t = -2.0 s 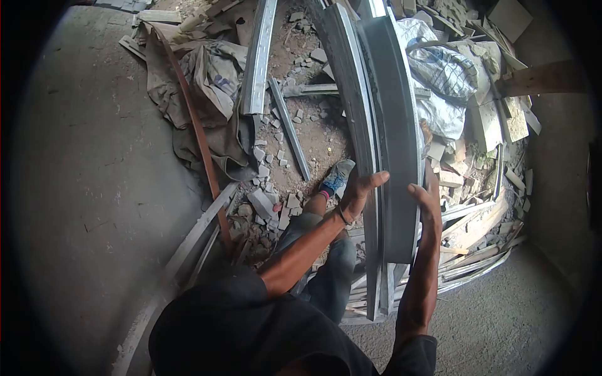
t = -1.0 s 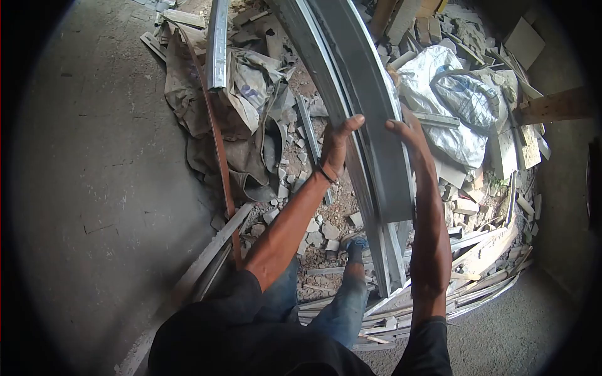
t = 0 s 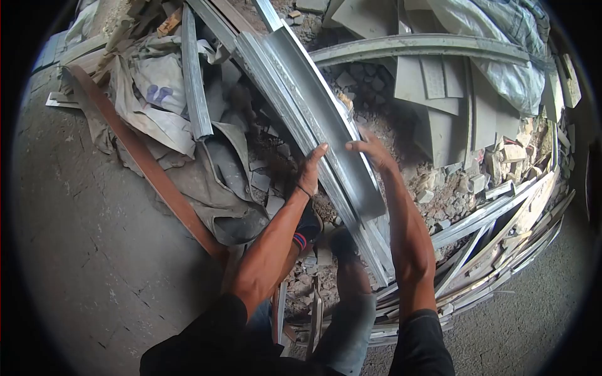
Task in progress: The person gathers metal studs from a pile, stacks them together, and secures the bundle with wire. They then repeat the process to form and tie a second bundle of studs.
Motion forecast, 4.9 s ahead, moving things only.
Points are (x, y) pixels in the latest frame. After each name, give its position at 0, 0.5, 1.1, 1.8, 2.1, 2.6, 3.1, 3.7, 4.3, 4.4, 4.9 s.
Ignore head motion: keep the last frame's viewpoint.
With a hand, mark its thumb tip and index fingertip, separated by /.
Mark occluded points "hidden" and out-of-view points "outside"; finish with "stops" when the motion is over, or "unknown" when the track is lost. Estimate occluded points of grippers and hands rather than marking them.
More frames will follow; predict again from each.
bundle of metal studs: (301, 118) (298, 98) (290, 103) stops
left hand: (323, 145)/(327, 140) (322, 133)/(299, 127) (288, 352)/(291, 326) (247, 362)/(263, 345) (239, 352)/(247, 317) (252, 354)/(251, 321) (219, 328)/(231, 292) (223, 333)/(230, 291) (277, 314)/(258, 266) (255, 298)/(241, 266) (266, 286)/(265, 279)
right hand: (349, 144)/(345, 122) (346, 122)/(368, 112) (339, 357)/(365, 335) (314, 365)/(336, 348) (298, 358)/(322, 341) (309, 357)/(330, 336) (296, 361)/(320, 342) outside (546, 108)/(541, 100) (521, 42)/(517, 37) outside

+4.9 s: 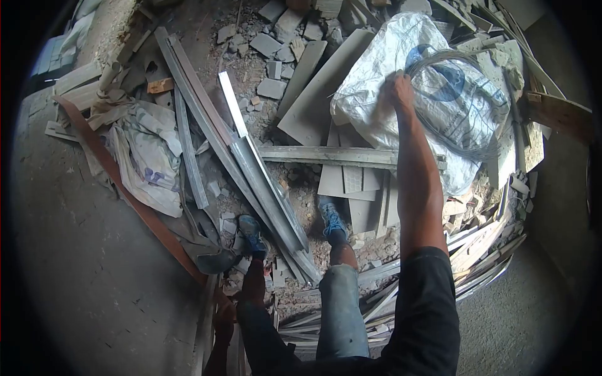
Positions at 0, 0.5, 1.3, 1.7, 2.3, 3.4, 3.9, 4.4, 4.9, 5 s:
coil of tie wire: (456, 103) (456, 103) (456, 103) (456, 103) (456, 103) (474, 124) (515, 153) (526, 152) (529, 149) (535, 142)
strand of tie wire: (406, 75) (405, 156) (392, 225) (392, 247) (337, 224) (351, 250) (237, 235) (173, 300) (161, 331) (155, 325)
left hand: (230, 306)/(230, 302) (292, 276)/(291, 261) (361, 237)/(360, 226) (374, 290)/(374, 263) (315, 244)/(302, 212) (371, 246)/(363, 233) (238, 230)/(240, 224) (173, 297)/(182, 293) (159, 331)/(164, 324) (150, 322)/(157, 319)
right hand: (389, 75)/(393, 77) (403, 155)/(402, 143) (420, 189)/(415, 188) (420, 183)/(414, 181) (383, 219)/(366, 211) (513, 157)/(503, 159) unknown

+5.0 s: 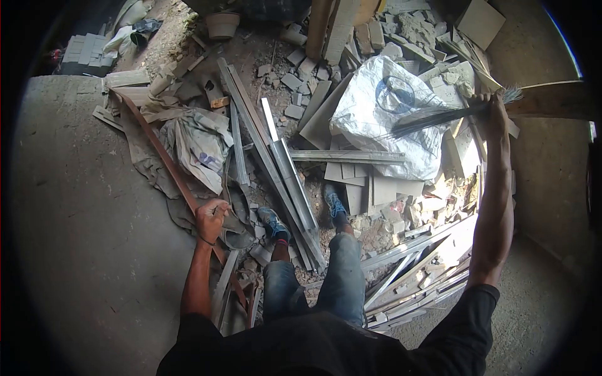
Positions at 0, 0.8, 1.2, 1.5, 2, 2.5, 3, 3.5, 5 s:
coil of tie wire: (440, 113) (453, 115) (415, 120) stops
strand of tie wire: (226, 207) (208, 287) (243, 304) hidden hidden hidden hidden hidden (313, 345)
left hand: (226, 201)/(228, 205) (206, 287)/(207, 288) (242, 305)/(242, 304) (276, 330)/(276, 330) (365, 328)/(351, 331) (329, 336)/(331, 322) (302, 360)/(298, 355) (311, 337)/(311, 331) (330, 344)/(336, 340)
right hand: (498, 85)/(487, 97) (441, 148)/(439, 146) (306, 264)/(295, 251) (324, 276)/(319, 275) (377, 272)/(375, 267) (359, 308)/(356, 308) (365, 311)/(365, 308) (358, 312)/(348, 298) (285, 344)/(283, 341)

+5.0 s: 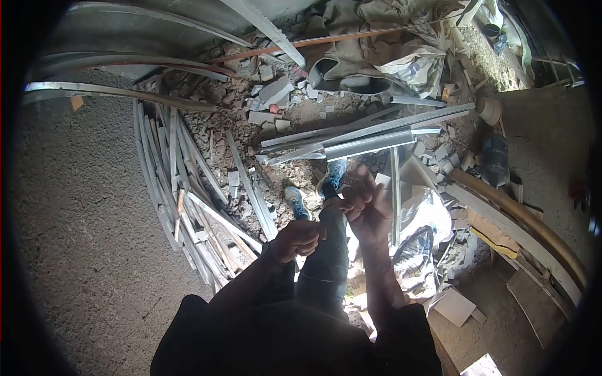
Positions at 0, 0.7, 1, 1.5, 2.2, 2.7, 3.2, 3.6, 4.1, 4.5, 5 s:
strand of tie wire: (333, 211) (337, 216) (332, 211) (328, 220) (334, 230) (341, 213) (299, 183) (312, 192) (301, 200) (304, 223) (355, 201)
left hand: (312, 228)/(321, 236) (313, 224)/(318, 227) (295, 219)/(299, 218) (298, 226)/(303, 223) (300, 234)/(307, 232) (341, 224)/(343, 201) (289, 124)/(297, 111) (291, 110)/(303, 105) (254, 133)/(264, 126) (259, 168)/(258, 165) (353, 178)/(351, 179)
right hand: (384, 181)/(355, 165) (368, 203)/(361, 191) (380, 211)/(365, 200) (359, 223)/(350, 212) (369, 228)/(361, 226) (359, 219)/(351, 210) (303, 248)/(308, 212) (320, 249)/(312, 241) (343, 253)/(337, 249) (347, 260)/(341, 263) (361, 222)/(355, 215)

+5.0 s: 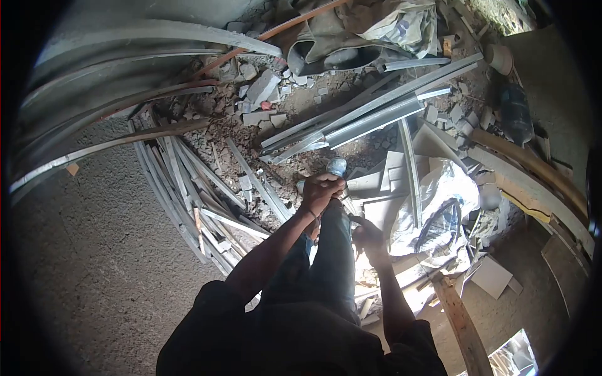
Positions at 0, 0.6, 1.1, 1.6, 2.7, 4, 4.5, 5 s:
bundle of metal studs: (369, 112) (369, 112) (369, 112) (360, 120) (360, 108) (331, 103) stops
strand of tie wire: (348, 205) (380, 165) hidden hidden (351, 113) (341, 106) (343, 114) (340, 117)
left hand: (342, 180)/(340, 181) (355, 144)/(346, 127) (347, 104)/(342, 104) (351, 106)/(350, 109) (344, 78)/(345, 80) (326, 60)/(330, 62) (342, 92)/(340, 96) (329, 71)/(333, 71)
right hand: (357, 229)/(352, 219) (380, 176)/(379, 173) (370, 154)/(370, 154) (360, 130)/(361, 126) (361, 135)/(361, 135) (355, 124)/(355, 123) (351, 127)/(350, 125) (368, 129)/(368, 130)

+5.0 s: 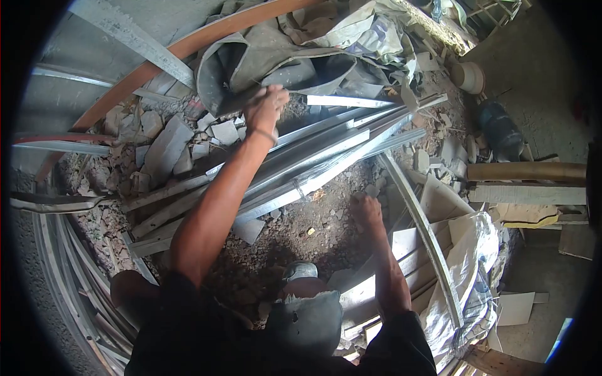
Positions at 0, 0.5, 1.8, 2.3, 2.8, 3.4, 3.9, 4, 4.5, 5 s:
strand of tie wire: (299, 184) (300, 185) (301, 213) (290, 187) hidden hidden hidden hidden hidden hidden
single long metal stud: hidden hidden hidden hidden hidden (66, 299) hidden hidden hidden (286, 44)
left hand: (274, 84)/(281, 87) (279, 90)/(283, 91) (246, 97)/(252, 101) (246, 92)/(253, 96) (215, 140)/(223, 132) (68, 287)/(61, 290) unknown
right hand: (350, 201)/(349, 204) (368, 132)/(368, 129) (347, 113)/(343, 91) (344, 119)/(343, 111) (281, 156)/(292, 135) (232, 122)/(239, 123) (247, 115)/(258, 121) (241, 113)/(252, 119) (167, 201)/(159, 150) (159, 277)/(135, 227)

